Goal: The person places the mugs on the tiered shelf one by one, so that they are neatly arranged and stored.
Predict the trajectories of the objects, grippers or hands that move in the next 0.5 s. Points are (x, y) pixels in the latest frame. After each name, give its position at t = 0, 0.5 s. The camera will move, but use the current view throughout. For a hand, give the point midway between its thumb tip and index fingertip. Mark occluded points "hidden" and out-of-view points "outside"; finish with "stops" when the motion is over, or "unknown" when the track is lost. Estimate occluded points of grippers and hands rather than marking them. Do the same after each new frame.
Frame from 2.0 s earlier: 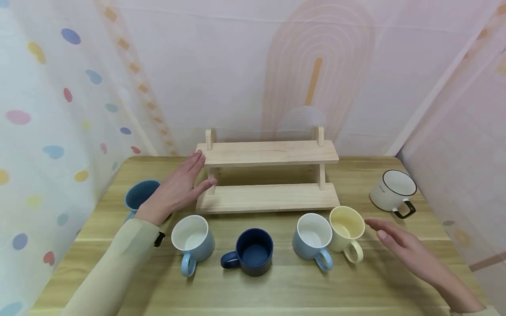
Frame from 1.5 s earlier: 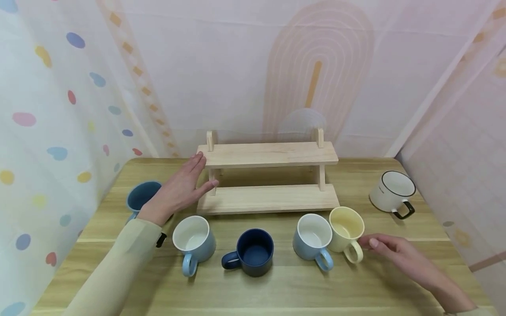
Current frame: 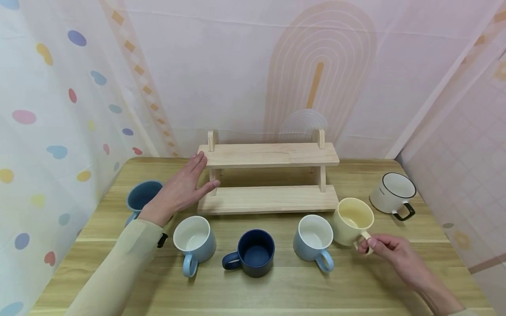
pale yellow mug: (352, 222) (360, 195)
right hand: (351, 243) (360, 222)

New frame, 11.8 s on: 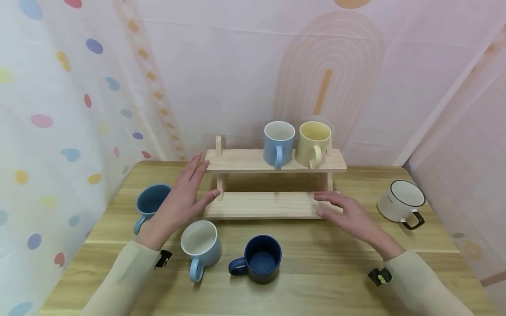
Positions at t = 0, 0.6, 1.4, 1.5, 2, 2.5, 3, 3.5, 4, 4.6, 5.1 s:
navy blue mug: (263, 258) (263, 258) (263, 258) (263, 258) (263, 260) (268, 260) (273, 249) (268, 232) (267, 226) (258, 198) (247, 174)
left hand: (203, 177) (217, 204) (233, 252) (232, 257) (231, 273) (236, 277) (243, 268) (241, 256) (239, 251) (237, 224) (231, 199)
right hand: (303, 203) (310, 215) (310, 217) unknown

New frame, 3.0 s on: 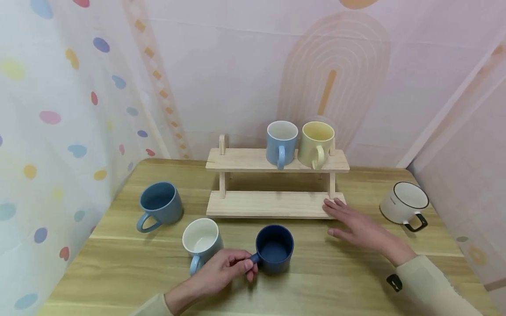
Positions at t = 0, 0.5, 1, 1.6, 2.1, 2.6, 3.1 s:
navy blue mug: (274, 248) (269, 231) (268, 225) (260, 197) (250, 173) (244, 151) (244, 139)
left hand: (244, 266) (242, 254) (240, 249) (239, 222) (233, 197) (231, 171) (235, 154)

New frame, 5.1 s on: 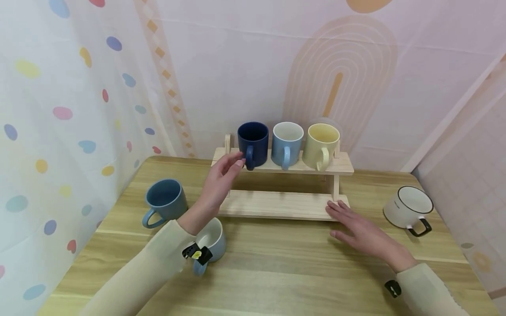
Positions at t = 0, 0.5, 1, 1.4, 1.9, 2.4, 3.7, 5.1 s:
light blue mug with white interior: (211, 241) (211, 241) (211, 241) (211, 241) (211, 241) (211, 241) (206, 240) (237, 229)
left hand: (230, 158) (221, 176) (206, 199) (187, 217) (168, 231) (165, 244) (194, 267) (219, 257)

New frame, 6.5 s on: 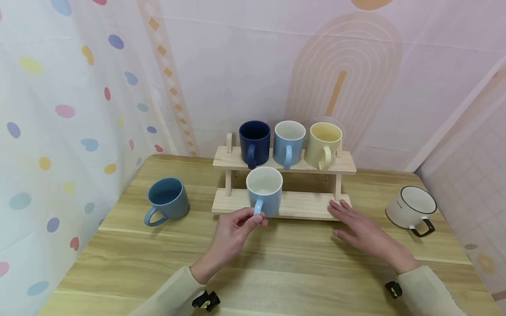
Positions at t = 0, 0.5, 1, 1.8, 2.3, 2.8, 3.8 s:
left hand: (253, 217) (257, 210) (261, 210) (263, 209) (250, 209) (228, 209) (226, 212)

